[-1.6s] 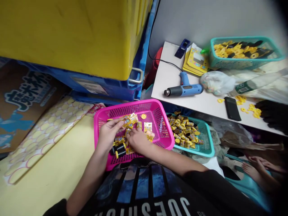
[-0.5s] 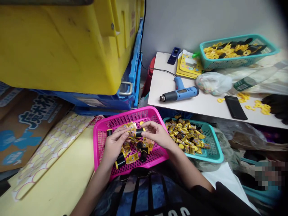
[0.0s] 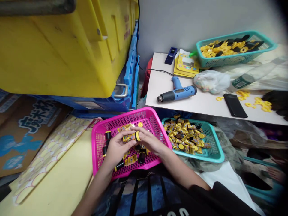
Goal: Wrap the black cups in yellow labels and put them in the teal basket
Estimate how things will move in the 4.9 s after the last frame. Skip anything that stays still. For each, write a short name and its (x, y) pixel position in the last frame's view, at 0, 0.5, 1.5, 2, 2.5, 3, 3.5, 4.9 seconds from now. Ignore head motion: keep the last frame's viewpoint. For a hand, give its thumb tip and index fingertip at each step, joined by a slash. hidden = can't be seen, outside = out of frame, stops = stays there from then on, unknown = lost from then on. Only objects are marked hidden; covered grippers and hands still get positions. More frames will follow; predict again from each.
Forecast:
black cup with yellow rim: (135, 137) (135, 144) hidden hidden hidden hidden hidden hidden
yellow label sleeve: (129, 138) (132, 145) hidden hidden hidden hidden hidden hidden
yellow label sleeve: hidden hidden hidden hidden (144, 133) (141, 136) (139, 133) (125, 132)
left hand: (136, 141)/(133, 133) (142, 149)/(139, 141) (171, 136)/(170, 127) (135, 141)/(134, 139) (138, 146)/(139, 145) (137, 136)/(133, 129) (135, 137)/(131, 129) (122, 132)/(122, 130)
right hand: (138, 134)/(131, 130) (139, 144)/(134, 137) (208, 120)/(207, 119) (147, 134)/(145, 134) (145, 130)/(145, 130) (148, 138)/(142, 134) (145, 127)/(144, 129) (132, 155)/(133, 149)

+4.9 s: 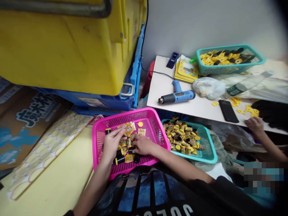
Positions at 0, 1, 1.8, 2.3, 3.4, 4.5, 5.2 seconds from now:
black cup with yellow rim: hidden (147, 129) (149, 133) (151, 139) (152, 140) hidden hidden
yellow label sleeve: (127, 130) (135, 131) (143, 133) (147, 140) (149, 141) hidden hidden
yellow label sleeve: hidden hidden hidden hidden hidden (140, 140) (134, 133)
left hand: (125, 129)/(124, 128) (132, 131)/(132, 128) (148, 136)/(146, 130) (155, 144)/(152, 136) (155, 145)/(156, 139) (127, 132)/(128, 130) (138, 140)/(132, 125)
right hand: (132, 153)/(133, 147) (150, 134)/(149, 126) (152, 140)/(152, 132) (160, 135)/(147, 135) (156, 143)/(150, 135) (142, 138)/(144, 140) (135, 133)/(138, 136)

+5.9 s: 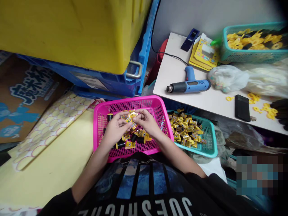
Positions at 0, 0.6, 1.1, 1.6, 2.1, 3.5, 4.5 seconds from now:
black cup with yellow rim: (134, 137) (134, 137) (138, 129) (144, 119) (142, 125) (143, 129) hidden
yellow label sleeve: (131, 118) (132, 114) (124, 116) (128, 124) (131, 126) (138, 128) hidden
left hand: (133, 123)/(129, 114) (131, 117)/(129, 114) (122, 114)/(122, 113) (124, 123)/(126, 122) (132, 124)/(132, 123) (140, 129)/(140, 120) (133, 124)/(135, 121)
right hand: (132, 119)/(135, 113) (133, 114)/(137, 110) (135, 136)/(131, 135) (145, 123)/(142, 116) (143, 128)/(144, 121) (146, 132)/(141, 121) (146, 130)/(147, 132)

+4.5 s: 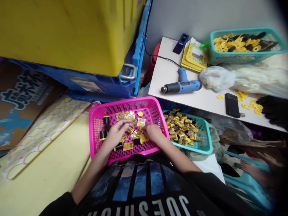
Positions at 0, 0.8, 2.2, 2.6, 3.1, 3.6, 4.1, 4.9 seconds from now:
black cup with yellow rim: (137, 142) (137, 142) (137, 139) (140, 121) (136, 123) (133, 127) (142, 131) hidden
yellow label sleeve: (142, 131) (136, 123) (125, 122) (129, 123) (128, 125) (128, 128) (135, 130) hidden
left hand: (130, 124)/(131, 122) (135, 124)/(131, 118) (122, 120)/(122, 118) (126, 122)/(127, 120) (134, 127)/(132, 120) (136, 130)/(135, 123) (141, 132)/(137, 117) (124, 123)/(126, 121)
right hand: (143, 131)/(144, 132) (136, 128)/(138, 128) (140, 143)/(139, 138) (144, 123)/(143, 116) (136, 128)/(137, 120) (137, 124)/(132, 125) (141, 138)/(140, 127) (144, 117)/(144, 119)

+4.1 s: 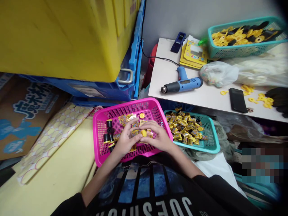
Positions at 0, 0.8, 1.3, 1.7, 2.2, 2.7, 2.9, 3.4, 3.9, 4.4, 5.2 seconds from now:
black cup with yellow rim: (109, 124) (109, 124) (109, 124) (109, 124) (109, 124) (109, 124) (109, 124) (112, 122) (119, 120) (127, 116) (128, 119)
yellow label sleeve: hidden (143, 122) (131, 127) (129, 124) (121, 127) (104, 125) (93, 124) (91, 126) (105, 122) (112, 123) (117, 123)
left hand: (142, 134)/(138, 120) (125, 126)/(127, 124) (128, 129)/(125, 123) (127, 128)/(123, 123) (117, 128)/(114, 119) (105, 128)/(100, 118) (90, 127)/(89, 123) (86, 127)/(86, 123) (104, 125)/(101, 121) (107, 120)/(107, 123) (110, 123)/(112, 121)
right hand: (142, 140)/(141, 129) (146, 119)/(145, 121) (135, 128)/(134, 126) (128, 126)/(134, 128) (122, 128)/(122, 129) (104, 123)/(111, 127) (105, 117)/(109, 121) (109, 122)/(109, 118) (108, 121)/(111, 120) (129, 112)/(125, 111) (132, 116)/(130, 113)

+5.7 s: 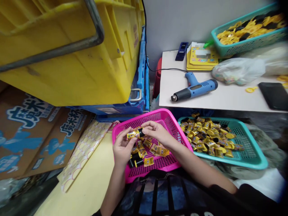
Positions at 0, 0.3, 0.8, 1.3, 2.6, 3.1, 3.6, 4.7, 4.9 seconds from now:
black cup with yellow rim: (140, 133) (139, 136) (141, 138) (145, 141) hidden hidden hidden hidden hidden
yellow label sleeve: (133, 136) (133, 138) (136, 140) (141, 143) hidden hidden hidden hidden hidden
yellow label sleeve: hidden hidden hidden hidden (146, 132) (137, 133) (136, 136) (119, 135) (119, 136)
left hand: (136, 137)/(131, 129) (140, 140)/(136, 133) (144, 143)/(139, 134) (149, 144)/(146, 135) (134, 139)/(136, 139) (136, 141)/(133, 134) (138, 140)/(133, 134) (115, 136)/(116, 134) (114, 138)/(116, 136)
right hand: (142, 131)/(142, 128) (143, 129)/(141, 131) (142, 132)/(139, 132) (147, 136)/(143, 134) (145, 130)/(149, 130) (145, 136)/(144, 134) (135, 138)/(138, 136) (128, 145)/(128, 140) (134, 149)/(130, 144)

